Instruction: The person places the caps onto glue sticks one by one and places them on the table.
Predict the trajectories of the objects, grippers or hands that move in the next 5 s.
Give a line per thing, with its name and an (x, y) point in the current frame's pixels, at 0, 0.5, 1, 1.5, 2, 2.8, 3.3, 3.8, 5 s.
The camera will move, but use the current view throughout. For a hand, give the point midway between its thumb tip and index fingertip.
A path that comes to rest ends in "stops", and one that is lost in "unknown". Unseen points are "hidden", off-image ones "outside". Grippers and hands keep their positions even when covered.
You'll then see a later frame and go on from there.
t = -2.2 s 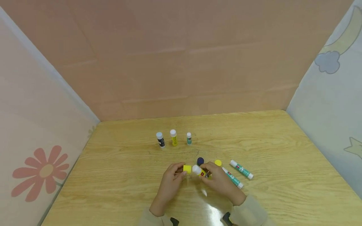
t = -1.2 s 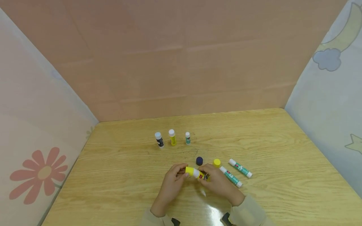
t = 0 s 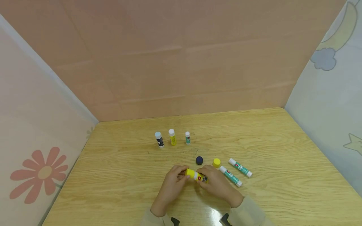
large yellow glue stick: (203, 178) (202, 178) (201, 179) (200, 179) (201, 179) (208, 178) (211, 177) stops
yellow cap: (191, 173) (191, 173) (191, 174) (190, 173) (192, 174) (198, 171) (203, 169) (207, 170) (207, 171)
left hand: (192, 173) (192, 175) (193, 175) (192, 175) (193, 175) (193, 176) (193, 177) (192, 176) (183, 172)
right hand: (200, 180) (199, 180) (198, 180) (197, 179) (198, 180) (206, 179) (211, 178) stops

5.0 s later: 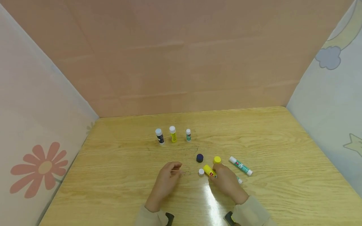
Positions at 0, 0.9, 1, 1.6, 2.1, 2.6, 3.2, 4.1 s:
left hand: (184, 170) (172, 162) (171, 161) (162, 154) (161, 151) (160, 148) (157, 143) (160, 138)
right hand: (214, 177) (213, 171) (212, 170) (209, 163) (208, 162) (207, 161) (204, 160) (202, 161)

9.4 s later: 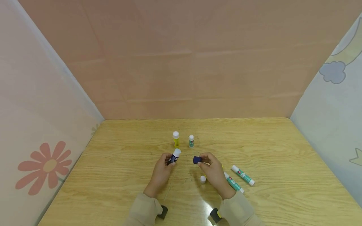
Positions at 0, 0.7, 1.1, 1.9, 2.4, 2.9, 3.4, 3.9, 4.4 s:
dark blue glue stick: (173, 158) (178, 162) (180, 165) (182, 167) stops
left hand: (176, 160) (182, 164) (184, 167) (186, 170) (186, 171) stops

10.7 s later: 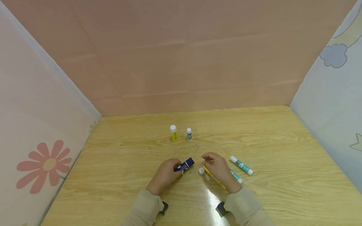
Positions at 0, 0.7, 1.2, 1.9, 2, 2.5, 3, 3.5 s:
left hand: (185, 172) (185, 172) (185, 171) (179, 165) (177, 162) (172, 153) (170, 146) (170, 142)
right hand: (205, 162) (209, 160) (213, 156) (216, 159) (216, 160) (216, 161) (216, 162) (217, 164)

